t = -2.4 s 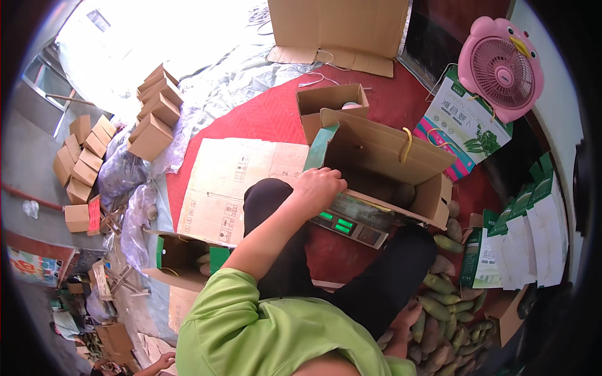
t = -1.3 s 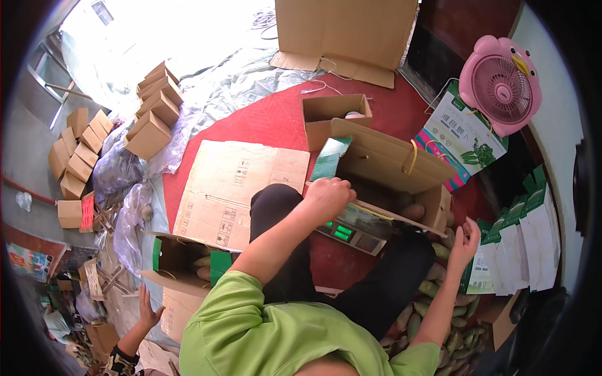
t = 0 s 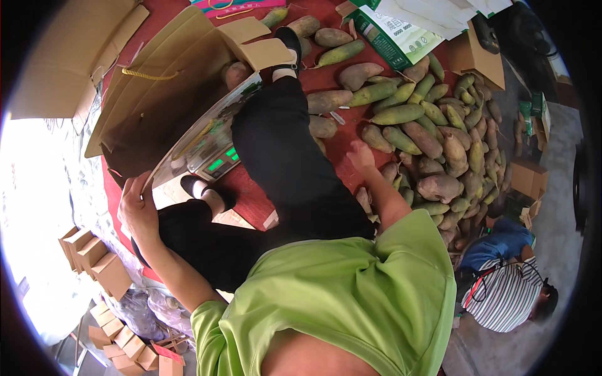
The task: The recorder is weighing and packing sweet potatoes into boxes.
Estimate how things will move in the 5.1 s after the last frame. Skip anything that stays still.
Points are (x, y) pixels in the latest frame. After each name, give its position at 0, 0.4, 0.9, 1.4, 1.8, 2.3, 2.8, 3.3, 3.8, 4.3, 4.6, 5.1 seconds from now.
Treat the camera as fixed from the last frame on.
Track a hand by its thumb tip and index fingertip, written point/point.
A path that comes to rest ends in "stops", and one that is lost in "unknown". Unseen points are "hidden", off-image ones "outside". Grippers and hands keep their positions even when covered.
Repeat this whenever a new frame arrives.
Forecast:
green and white carton with yellow handles: (179, 108) (178, 109) (176, 103) (168, 113) (167, 113) (170, 103) (173, 105) (182, 107) (180, 104) (174, 111) (173, 111) (167, 119)
long brown sweet potato: (320, 127) (320, 127) (321, 126) (351, 106) (271, 30) (245, 61) (228, 85) (217, 104) (217, 104) (217, 104) (217, 104) hidden
long green root vegetable: (397, 115) (397, 115) (397, 115) (397, 115) (397, 115) (397, 115) (397, 115) (397, 115) (397, 115) (397, 94) (366, 83) (181, 56)
right hand: (346, 155)/(349, 145) (320, 142)/(323, 116) (317, 141)/(324, 119) (358, 113)/(359, 111) (285, 54)/(288, 23) (173, 123)/(173, 113) (304, 56)/(304, 50) (374, 126)/(370, 117) (374, 124)/(373, 121) (375, 107)/(374, 97) (373, 79)/(377, 62) (200, 22)/outside

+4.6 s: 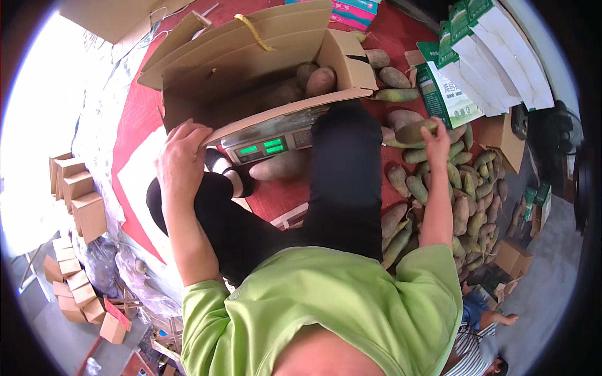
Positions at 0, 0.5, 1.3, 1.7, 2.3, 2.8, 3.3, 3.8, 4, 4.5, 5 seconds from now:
green and white carton with yellow handles: (259, 80) (252, 84) (252, 95) (258, 83) (259, 81) (261, 91) (252, 88) (249, 89) (241, 90) (256, 90) (258, 83)
long green root vegetable: (416, 132) (335, 41) hidden hidden hidden (260, 94) (260, 94) hidden hidden hidden hidden
curved green root vegetable: (418, 189) (418, 189) (418, 189) (418, 189) (418, 189) (421, 177) (454, 108) (279, 56) (232, 79) hidden hidden
left hand: (201, 142)/(207, 130) (204, 136)/(208, 127) (199, 134)/(202, 124) (197, 133)/(197, 125) (195, 135)/(198, 126) (201, 135)/(202, 126) (205, 136)/(204, 128) (205, 132)/(206, 125) (201, 133)/(201, 124) (196, 131)/(194, 122) (194, 127)/(191, 120)
right hand: (422, 130)/(431, 117) (373, 29)/outside (396, 123)/(396, 116) (389, 188)/(390, 182) (405, 185)/(407, 175) (415, 186)/(418, 172) (475, 129)/(494, 116) (291, 58)/(297, 23) (229, 95)/(224, 69) (430, 144)/(434, 134) (411, 218)/(413, 206)

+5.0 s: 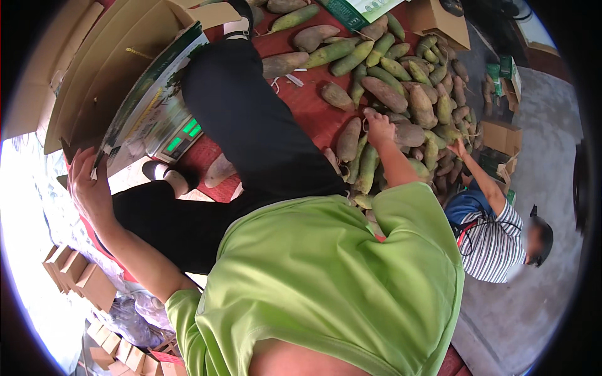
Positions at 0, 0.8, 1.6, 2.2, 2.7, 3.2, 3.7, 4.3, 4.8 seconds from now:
green and white carton with yellow handles: (132, 85) (129, 88) (121, 94) (119, 111) (131, 97) (129, 88) (131, 95) (137, 94) (133, 90)
plump purple sweet potato: (409, 134) (392, 122) outside (130, 102) stops
left hand: (99, 157)/(94, 153) (112, 170)/(111, 152) (114, 168)/(114, 149) (112, 167)/(111, 151) (98, 166)/(89, 156) (96, 164)/(87, 154) (98, 169)/(89, 159) stops
right hand: (370, 130)/(367, 118) (396, 128)/(403, 111) outside (121, 69)/(114, 44) (330, 88)/(329, 83) (356, 132)/(362, 125) (353, 131)/(358, 122) (363, 131)/(365, 128) (368, 124)/(366, 125)

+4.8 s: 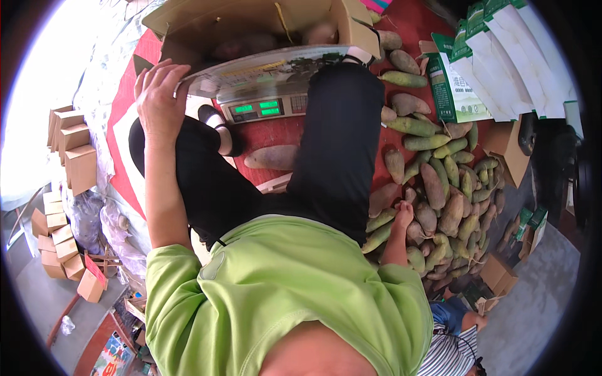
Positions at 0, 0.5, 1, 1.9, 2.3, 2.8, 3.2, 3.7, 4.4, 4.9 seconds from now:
green and white carton with yellow handles: (263, 42) (254, 34) (245, 41) (247, 49) (255, 50) (258, 63) (256, 54) (269, 31) (251, 29) (187, 33)
olive green root vegetable: hidden (430, 159) outside hidden hidden hidden hidden (297, 46) hidden hidden
left hand: (185, 78)/(186, 67) (194, 86)/(199, 77) (198, 82)/(201, 74) (202, 73)/(201, 59) (197, 77)/(194, 59) (202, 76)/(198, 60) (199, 74)/(195, 58) (199, 78)/(200, 72) (203, 70)/(204, 70) (149, 96)/(144, 96)
right hand: (403, 202)/(401, 202) (469, 162)/(465, 166) unknown

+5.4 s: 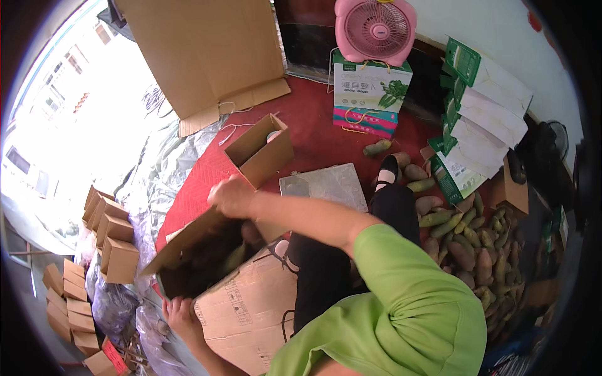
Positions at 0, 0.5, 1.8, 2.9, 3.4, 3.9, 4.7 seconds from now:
green and white carton with yellow handles: (209, 252) (212, 319) hidden hidden hidden (218, 315) (218, 315)
green and white carton with green flaps: (489, 80) (489, 80) (502, 70) (496, 74) (492, 80) (508, 78) (395, 121)
left hand: (193, 302)/(191, 303) (199, 351)/(200, 348) (354, 212)/(355, 210) (351, 213)/(354, 210) (350, 214)/(353, 211) (346, 217)/(349, 214) (313, 208)/(307, 184)
right hand: (219, 210)/(219, 204) (218, 291)/(218, 284) (443, 91)/(457, 83) (462, 82)/(474, 77) (468, 71)/(479, 75) (511, 86)/(509, 88) (418, 116)/(419, 123)

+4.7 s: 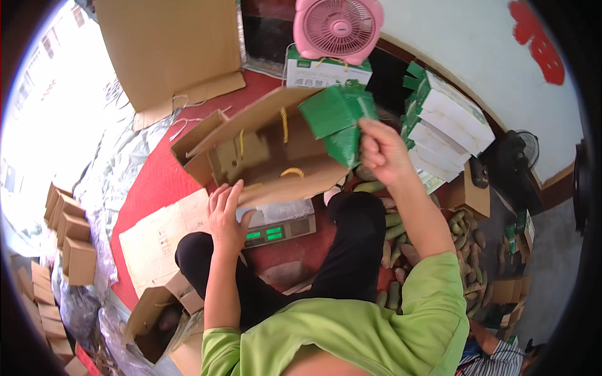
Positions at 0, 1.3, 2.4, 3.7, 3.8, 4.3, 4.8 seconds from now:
green and white carton with green flaps: (282, 146) (268, 179) (271, 176) (270, 178) (268, 178) (261, 181) (276, 181)
thick brown sweet potato: hidden hidden (393, 256) (385, 184) (376, 159) (254, 189) hidden
left hand: (249, 213)/(242, 188) (235, 210)/(236, 206) (234, 204)/(229, 200) (244, 205)/(243, 205) (245, 205)/(243, 205) (248, 208)/(248, 208) (243, 205)/(244, 203)
right hand: (364, 120)/(366, 128) (364, 184)/(361, 179) (391, 264)/(397, 262) (379, 196)/(388, 177) (369, 175)/(378, 150) (270, 198)/(262, 179) (300, 163)/(294, 155)

